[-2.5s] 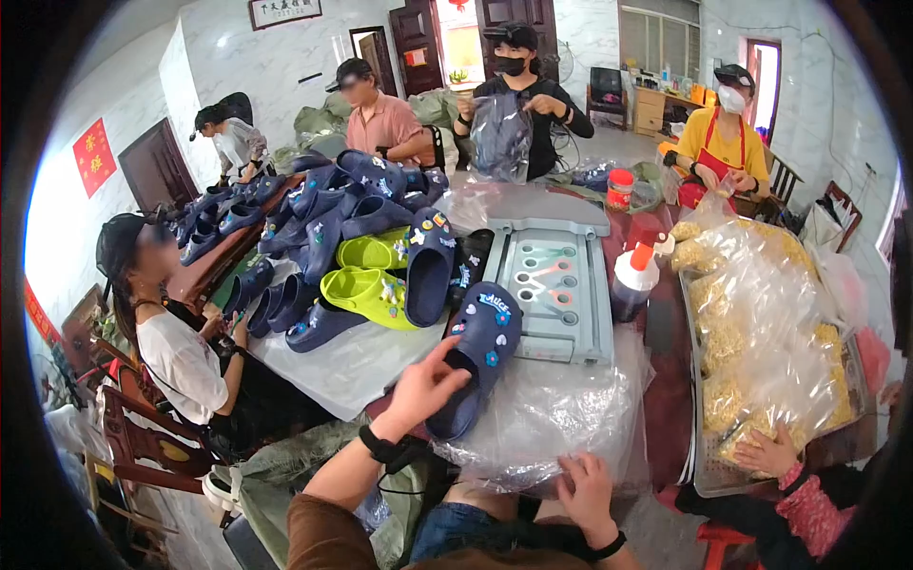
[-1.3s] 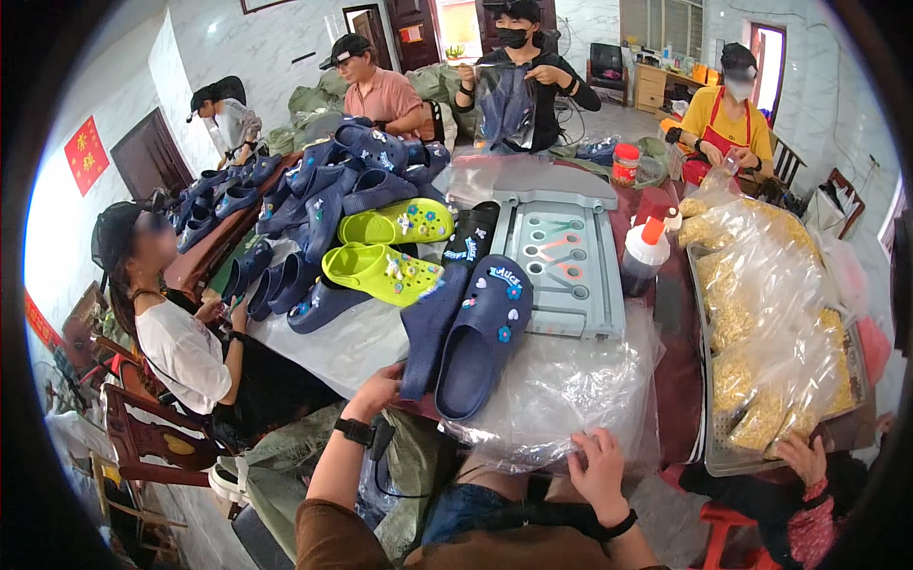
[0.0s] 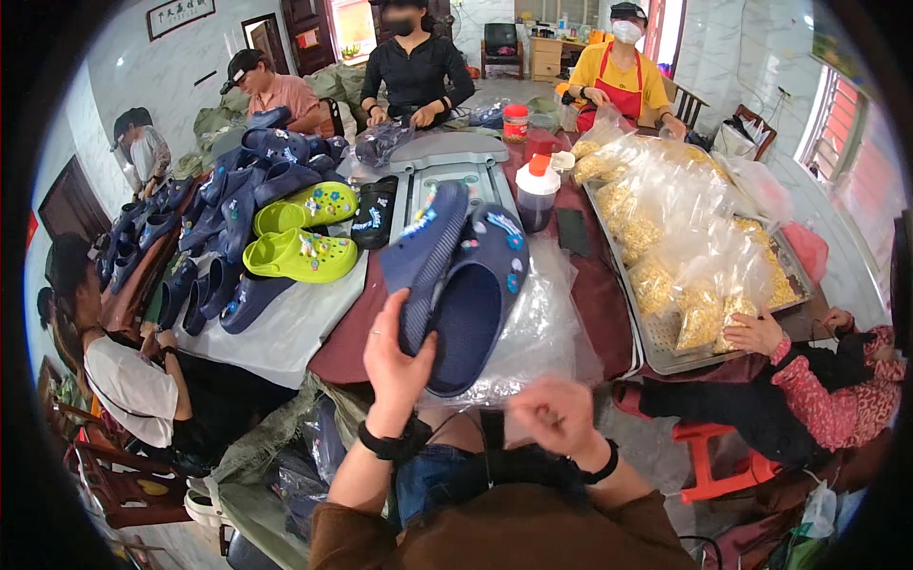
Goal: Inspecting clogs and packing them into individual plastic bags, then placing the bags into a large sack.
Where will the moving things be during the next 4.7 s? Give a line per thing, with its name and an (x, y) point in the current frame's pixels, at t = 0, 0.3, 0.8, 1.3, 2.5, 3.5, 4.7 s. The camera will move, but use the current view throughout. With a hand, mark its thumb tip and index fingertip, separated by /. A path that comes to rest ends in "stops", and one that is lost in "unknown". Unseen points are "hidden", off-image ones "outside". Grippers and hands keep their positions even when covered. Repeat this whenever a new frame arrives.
navy clog with charms: (424, 261) (458, 331) (458, 337) (454, 347) (473, 352) (469, 345) (485, 345)
navy clog with charms: (478, 296) (508, 349) (521, 344) (513, 331) (522, 325) (521, 314) (538, 313)
left hand: (428, 336)/(402, 292) (473, 389)/(444, 350) (480, 392)/(449, 355) (464, 380)/(444, 351) (514, 405)/(481, 357) (510, 405)/(479, 351) (529, 422)/(512, 361)
right hand: (517, 408)/(516, 405) (524, 353)/(540, 318) (555, 351)/(561, 329) (524, 354)/(552, 316) (511, 423)/(553, 357) (504, 408)/(545, 342) (523, 404)/(563, 345)

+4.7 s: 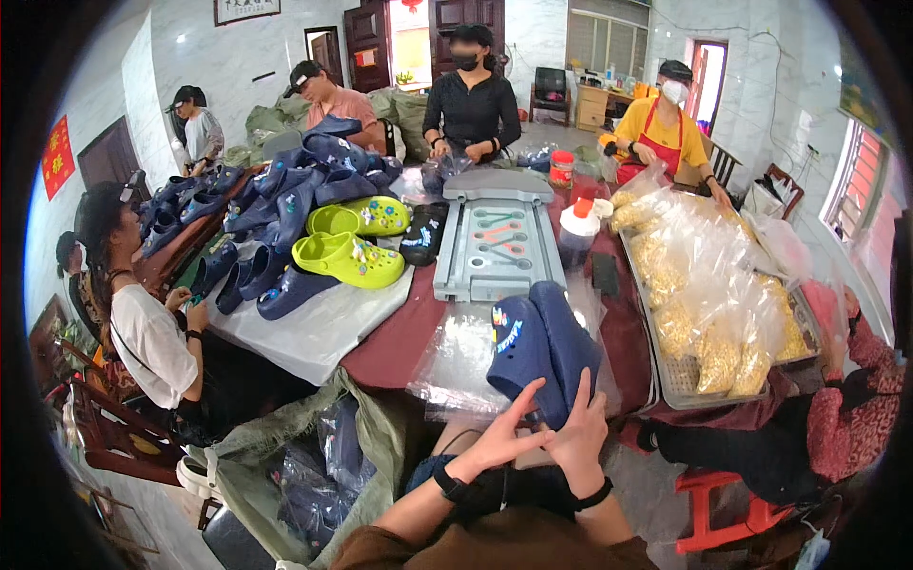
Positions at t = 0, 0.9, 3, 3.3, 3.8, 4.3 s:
navy clog with charms: (524, 358) (597, 368) (561, 428) (536, 432) (586, 391) (604, 384)
navy clog with charms: (568, 343) (634, 344) (566, 333) (546, 349) hidden hidden
clear plastic bag: hidden (503, 361) (487, 308) (495, 292) (457, 318) (491, 298)
left hand: (552, 437)/(542, 380) (469, 360)/(483, 342) (458, 338)/(467, 327) (465, 349)/(468, 329) (452, 377)/(464, 352) (408, 312)/(414, 325)
right hand: (545, 424)/(590, 371) (624, 422)/(645, 389) (635, 482)/(630, 409) (613, 483)/(608, 412) (631, 458)/(631, 404) (643, 454)/(647, 406)

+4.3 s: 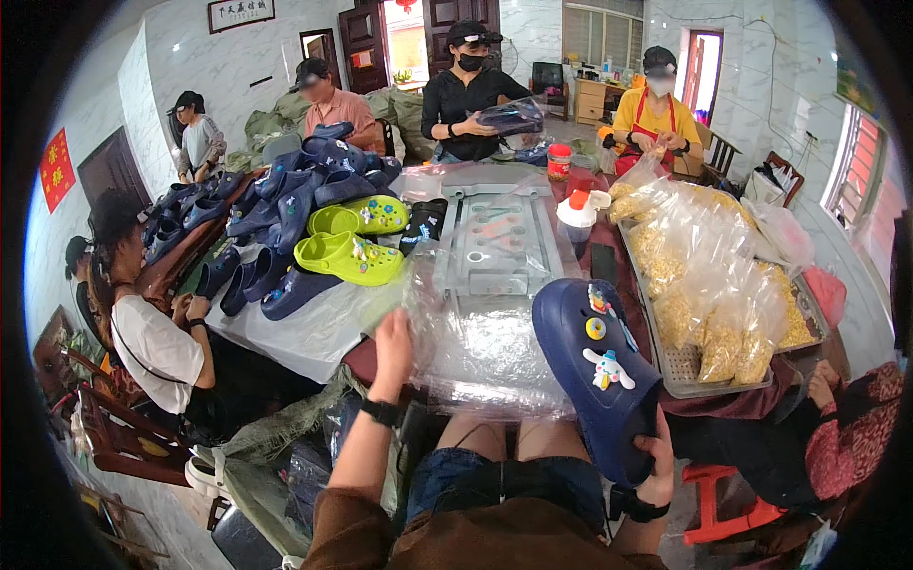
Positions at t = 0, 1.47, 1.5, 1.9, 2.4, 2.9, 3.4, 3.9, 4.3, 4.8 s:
navy clog with charms: (598, 373) (489, 444) (492, 440) (498, 430) (497, 451) (542, 407) (548, 402) (519, 378) (504, 362) (493, 370)
navy clog with charms: hidden (506, 371) (510, 368) (540, 377) (526, 389) (595, 364) (597, 362) (564, 332) (555, 317) (537, 333)
clear plastic bag: (482, 292) (486, 298) (485, 293) (459, 288) (455, 284) (442, 277) (490, 274) (469, 271) (466, 257) (440, 273)
left hand: (400, 310)/(408, 322) (441, 347)/(439, 322) (439, 343)/(437, 325) (428, 341)/(427, 343) (419, 349)/(409, 319) (464, 346)/(476, 307) (496, 341)/(489, 304) (476, 330)/(467, 299) (473, 335)/(470, 303) (473, 386)/(457, 328)
right hand: (641, 443)/(643, 394) (584, 472)/(576, 399) (583, 469)/(577, 398) (570, 460)/(586, 399) (571, 471)/(579, 408) (610, 452)/(638, 393) (601, 451)/(630, 395) (566, 420)/(600, 364) (550, 402)/(590, 348) (521, 407)/(566, 359)

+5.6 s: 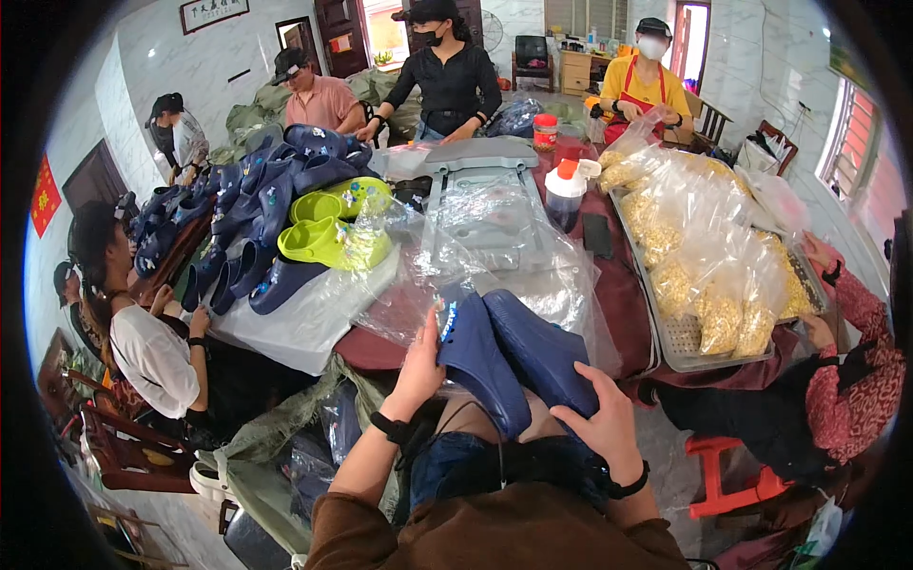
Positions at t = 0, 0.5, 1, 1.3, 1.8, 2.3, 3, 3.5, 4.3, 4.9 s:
navy clog with charms: (478, 359) (510, 348) (509, 347) (502, 362) (493, 373) (492, 366) (456, 366) (464, 345) (445, 334) (445, 342)
navy clog with charms: (545, 352) (553, 322) (552, 321) (546, 325) (543, 339) (537, 321) (514, 338) (515, 340) (491, 327) (493, 336)
clear plastic bag: (435, 271) (470, 268) (482, 269) (488, 263) (499, 263) (472, 273) (472, 273) (472, 273) (472, 273) (493, 287)
left hand: (437, 360)/(429, 305) (476, 357)/(478, 297) (492, 362)/(480, 301) (514, 312)/(491, 265) (517, 330)/(534, 296) (447, 329)/(418, 308) (437, 370)/(419, 336) (456, 360)/(454, 347) (496, 409)/(433, 344) (479, 406)/(432, 354)
right hand: (555, 411)/(582, 366) (522, 408)/(570, 344) (537, 412)/(575, 342) (539, 414)/(563, 351) (535, 410)/(548, 356) (540, 390)/(559, 344) (524, 373)/(535, 345) (512, 370)/(514, 346) (505, 383)/(501, 351) (533, 337)/(536, 337)

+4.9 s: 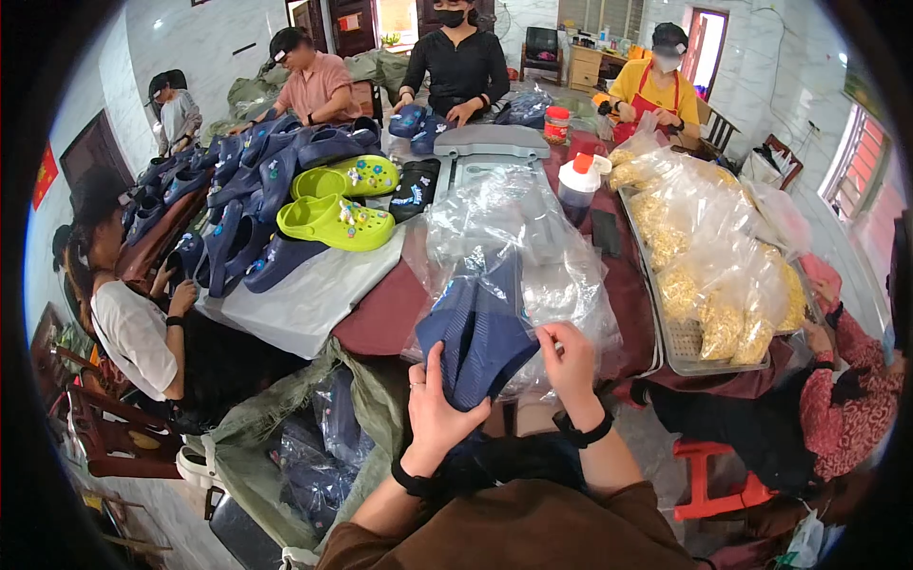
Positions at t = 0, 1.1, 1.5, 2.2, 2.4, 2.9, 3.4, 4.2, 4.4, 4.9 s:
navy clog with charms: (451, 332) (520, 327) (523, 335) (487, 318) (490, 321) stops
navy clog with charms: (501, 328) (572, 321) (570, 318) (536, 325) (541, 326) (546, 329) (549, 326) (543, 319) stops
clear plastic bag: (506, 278) (554, 288) (553, 287) (523, 302) (520, 310) (524, 321) (527, 325) (522, 321) stops
left hand: (483, 400)/(437, 344) (473, 326)/(468, 294) (475, 338)/(490, 310) (504, 422)/(459, 355) (518, 426)/(488, 356) (527, 427)/(494, 357) (517, 422)/(485, 362) (479, 409)/(445, 373) (492, 414)/(450, 373) (492, 412)/(468, 374)
right hand: (541, 332)/(543, 331) (519, 431)/(567, 355) (523, 427)/(544, 370) (525, 411)/(538, 364) (567, 377)/(595, 344) (565, 387)/(564, 384) (531, 418)/(561, 386) (543, 406)/(574, 367) (533, 416)/(581, 361) (535, 411)/(585, 357)

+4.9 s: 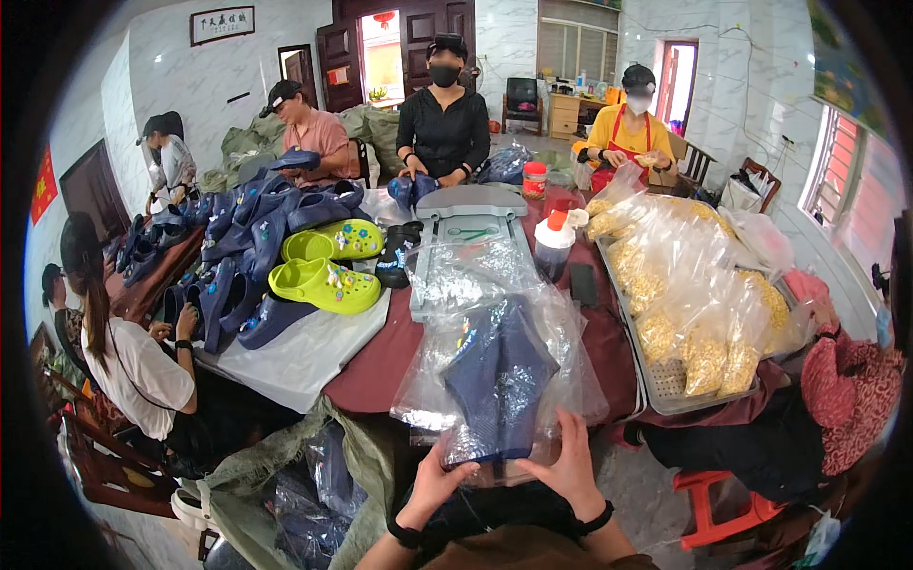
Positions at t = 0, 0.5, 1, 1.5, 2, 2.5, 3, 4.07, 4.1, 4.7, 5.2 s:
left hand: (478, 464)/(453, 430) (467, 459)/(450, 432) (469, 469)/(445, 434) (474, 468)/(459, 463) (472, 475)/(453, 466) (479, 472)/(455, 434) (479, 473)/(459, 443) (475, 473)/(462, 457) (474, 472)/(462, 459) (476, 481)/(463, 465) (477, 458)/(479, 441)
right hand: (519, 461)/(564, 407) (550, 445)/(553, 432) (543, 447)/(552, 436) (511, 476)/(546, 434) (516, 471)/(546, 436) (516, 470)/(543, 442) (516, 471)/(544, 442) (517, 474)/(546, 447) (517, 473)/(546, 447) (523, 473)/(547, 451) (530, 459)/(539, 435)

